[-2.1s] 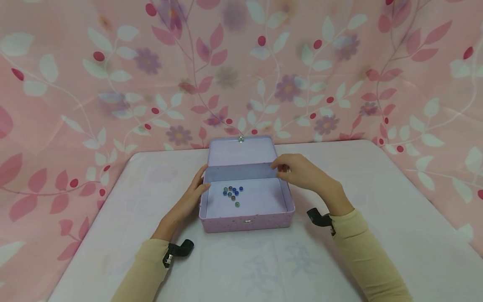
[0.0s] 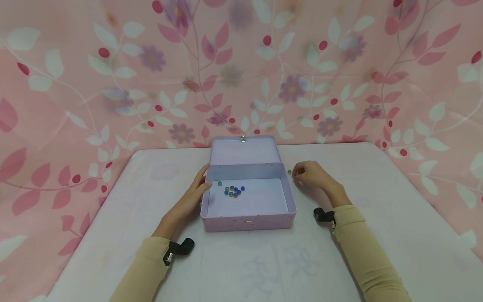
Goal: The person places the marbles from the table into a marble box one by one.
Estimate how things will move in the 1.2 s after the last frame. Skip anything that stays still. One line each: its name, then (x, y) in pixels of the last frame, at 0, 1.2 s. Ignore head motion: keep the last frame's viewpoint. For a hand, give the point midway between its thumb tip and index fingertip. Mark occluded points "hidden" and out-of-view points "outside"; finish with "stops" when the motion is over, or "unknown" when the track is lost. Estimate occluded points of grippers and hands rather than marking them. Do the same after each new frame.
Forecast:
dark glass marble: (294, 174) (289, 164)
right hand: (294, 177) (286, 165)

